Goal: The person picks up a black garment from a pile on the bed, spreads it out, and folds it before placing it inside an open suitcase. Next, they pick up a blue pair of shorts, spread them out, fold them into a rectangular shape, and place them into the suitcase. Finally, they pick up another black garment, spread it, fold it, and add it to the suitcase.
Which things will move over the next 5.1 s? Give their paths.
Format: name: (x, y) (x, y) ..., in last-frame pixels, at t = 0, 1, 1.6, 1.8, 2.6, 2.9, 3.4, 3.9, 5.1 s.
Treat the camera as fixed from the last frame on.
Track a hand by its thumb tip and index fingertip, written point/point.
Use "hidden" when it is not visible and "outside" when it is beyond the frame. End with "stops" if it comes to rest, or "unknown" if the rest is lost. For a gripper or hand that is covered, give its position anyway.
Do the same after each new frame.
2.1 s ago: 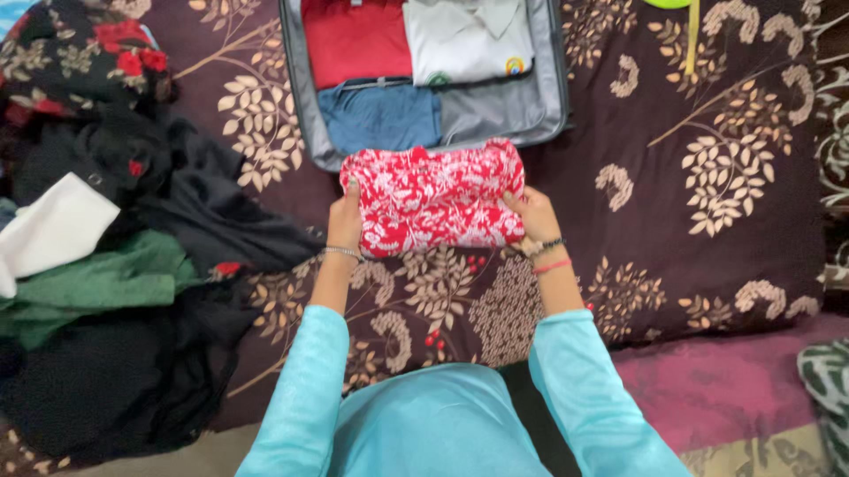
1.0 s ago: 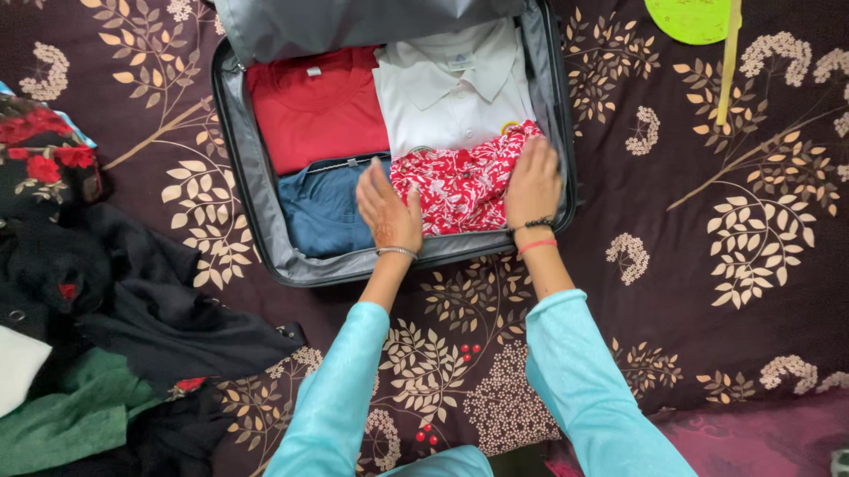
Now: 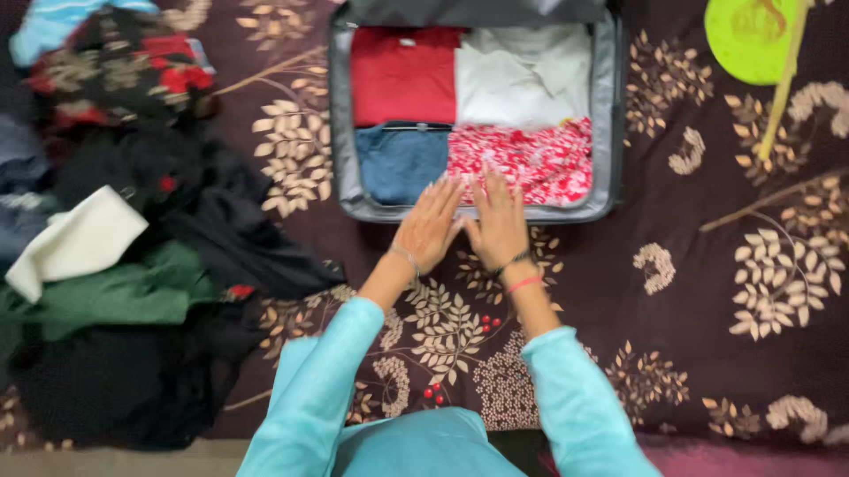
black dress: (133, 375) (133, 375) (133, 375) (146, 351) (198, 369) (239, 374) (439, 374) (423, 355) (321, 322)
left hand: (460, 222)/(458, 185) (177, 437)/(151, 401) (91, 411)/outside (122, 392)/(39, 355) (130, 398)/(98, 377) (213, 359)/(232, 320) (390, 330)/(418, 298) (343, 384)/(341, 355) (225, 378)/(196, 333)
right hand: (463, 220)/(475, 177) (187, 427)/(163, 395) (115, 402)/(91, 368) (162, 352)/(173, 309) (264, 354)/(270, 337) (264, 422)/(251, 393) (443, 463)/(479, 453) (289, 433)/(296, 403) (453, 357)/(486, 343)

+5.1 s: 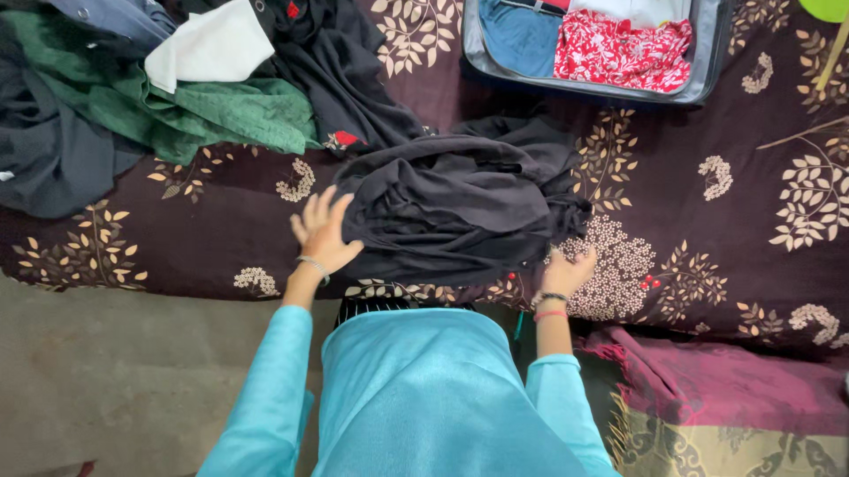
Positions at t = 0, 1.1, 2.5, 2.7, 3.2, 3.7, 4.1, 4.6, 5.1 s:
black dress: (451, 205) (403, 205) (419, 220) (418, 224) (413, 220) (451, 224) (521, 213) (547, 215) (451, 194)
left hand: (353, 248)/(338, 200) (259, 205)/(257, 199) (324, 190)/(325, 169) (303, 195)/(291, 172) (284, 216)/(283, 191) (373, 270)/(343, 235) (504, 252)/(510, 243) (408, 230)/(405, 221) (325, 241)/(320, 244)
right hand: (555, 253)/(584, 243) (531, 107)/(524, 116) (500, 214)/(493, 206) (509, 197)/(501, 190) (464, 169)/(469, 159) (481, 241)/(492, 241) (555, 198)/(575, 217) (615, 168)/(616, 161) (429, 11)/outside

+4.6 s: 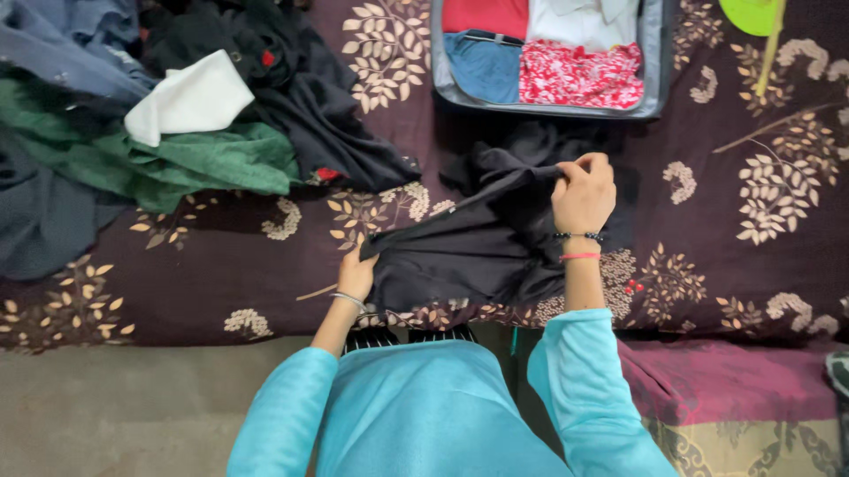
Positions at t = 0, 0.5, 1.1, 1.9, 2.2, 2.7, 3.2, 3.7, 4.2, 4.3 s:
black dress: (504, 225) (414, 213) (345, 192) (360, 195) (356, 198) (347, 205) (355, 201) (365, 212) (389, 221) (392, 223)
left hand: (377, 252)/(375, 244) (293, 271)/(289, 275) (287, 292)/(279, 276) (338, 303)/(346, 289) (344, 295)/(345, 293) (348, 289)/(340, 295) (309, 243)/(307, 233) (410, 331)/(412, 311) (465, 313)/(468, 284) (473, 315)/(476, 278)
right hand: (559, 175)/(559, 168) (363, 50)/(354, 38) (361, 282)/(333, 246) (439, 262)/(434, 259) (465, 173)/(477, 177) (379, 162)/(367, 160) (400, 266)/(387, 241) (474, 264)/(456, 241) (572, 322)/(584, 301) (561, 308)/(584, 280)

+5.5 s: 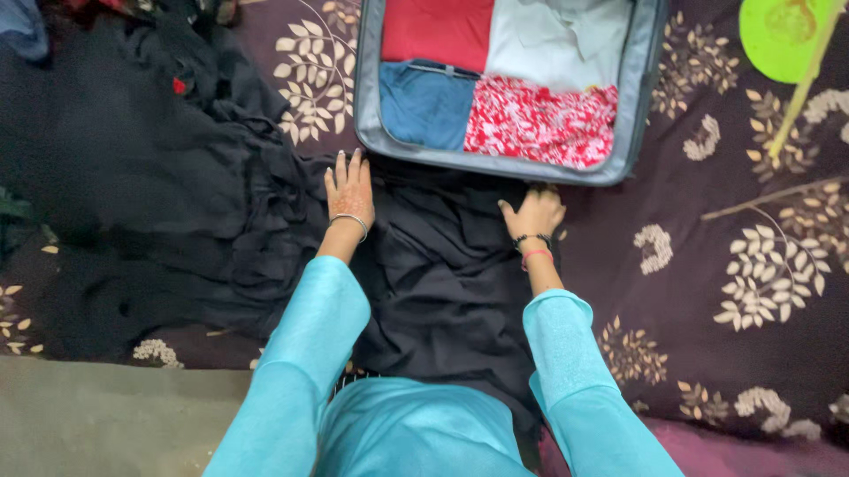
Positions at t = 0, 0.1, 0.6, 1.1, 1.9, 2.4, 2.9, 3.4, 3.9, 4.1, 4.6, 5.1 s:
black dress: (292, 238) (297, 238) (322, 236) (335, 218) (318, 245) (322, 215) (338, 190) (351, 200) (334, 185) (334, 185) (334, 185) (317, 185)
left hand: (368, 196)/(364, 156) (369, 201)/(366, 154) (354, 135)/(343, 121) (408, 261)/(406, 232) (401, 413)/(406, 406) (402, 361)/(402, 351) (390, 112)/(388, 105) (343, 37)/(345, 36) (338, 30)/outside (373, 182)/(359, 146) (334, 361)/(340, 330) (282, 347)/(276, 330)
right hand: (502, 204)/(532, 180) (496, 213)/(539, 188) (584, 162)/(591, 144) (577, 262)/(589, 249) (541, 402)/(556, 389) (476, 350)/(475, 321) (542, 134)/(567, 94) (546, 47)/(553, 37) outside (506, 180)/(520, 144) (500, 353)/(502, 334) (387, 373)/(370, 355)

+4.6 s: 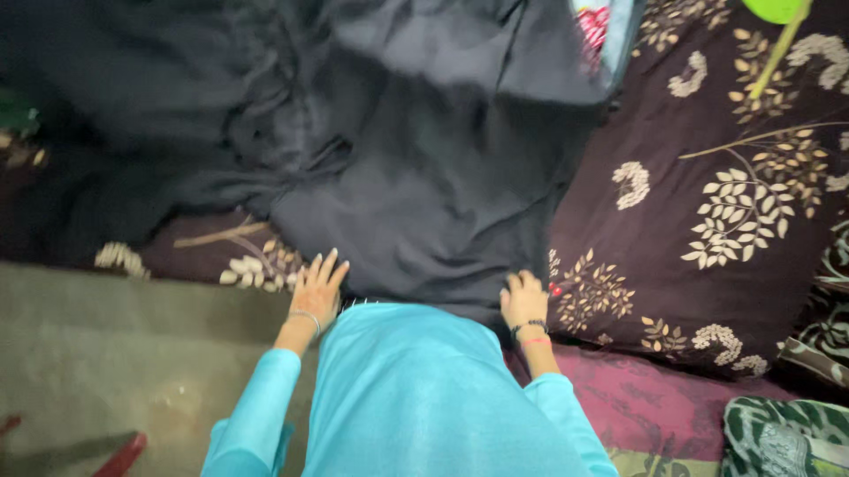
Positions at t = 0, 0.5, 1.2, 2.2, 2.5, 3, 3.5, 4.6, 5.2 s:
black dress: (338, 126) (336, 122) (351, 121) (330, 104) (330, 101) (406, 122) (460, 136) (441, 156) (439, 153)
left hand: (336, 292)/(346, 261) (286, 272)/(282, 255) (64, 197)/(0, 173) (1, 28)/outside outside outside (554, 44)/(582, 9) (336, 118)/(338, 108) (329, 40)/(332, 30)
right hand: (498, 298)/(501, 280) (390, 304)/(375, 284) (280, 244)/(285, 225) (115, 194)/(86, 172) (150, 200)/(122, 180) (310, 234)/(291, 211) (506, 261)/(519, 253) (353, 239)/(358, 212) (311, 228)/(341, 190)

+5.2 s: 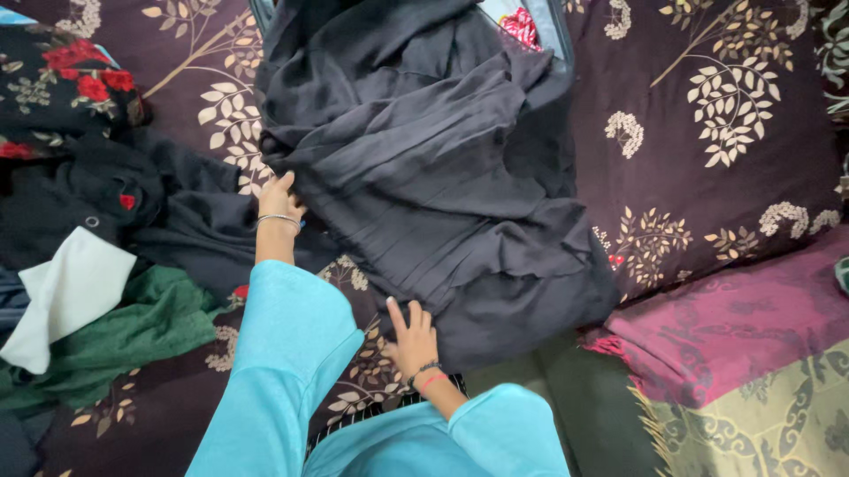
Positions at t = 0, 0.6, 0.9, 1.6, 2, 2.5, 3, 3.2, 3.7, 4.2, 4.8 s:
black dress: (438, 192) (399, 225) (322, 253) (339, 307) (340, 326) (360, 294) (369, 283) (392, 276) (515, 224) (840, 70) (569, 205)
left hand: (290, 173)/(286, 162) (205, 201)/(192, 177) (102, 248)/(85, 222) (218, 298)/(212, 258) (281, 337)/(300, 307) (247, 324)/(228, 299) (223, 280)/(236, 242) (265, 257)/(284, 222) (522, 89)/(550, 78) outside (392, 218)/(425, 193)
right hand: (388, 347)/(391, 297) (363, 391)/(363, 347) (301, 429)/(279, 397) (308, 390)/(285, 377) (288, 377)/(257, 363) (312, 359)/(291, 345) (351, 378)/(347, 357) (375, 374)/(385, 360) (646, 242)/(671, 239) outside (469, 322)/(467, 311)

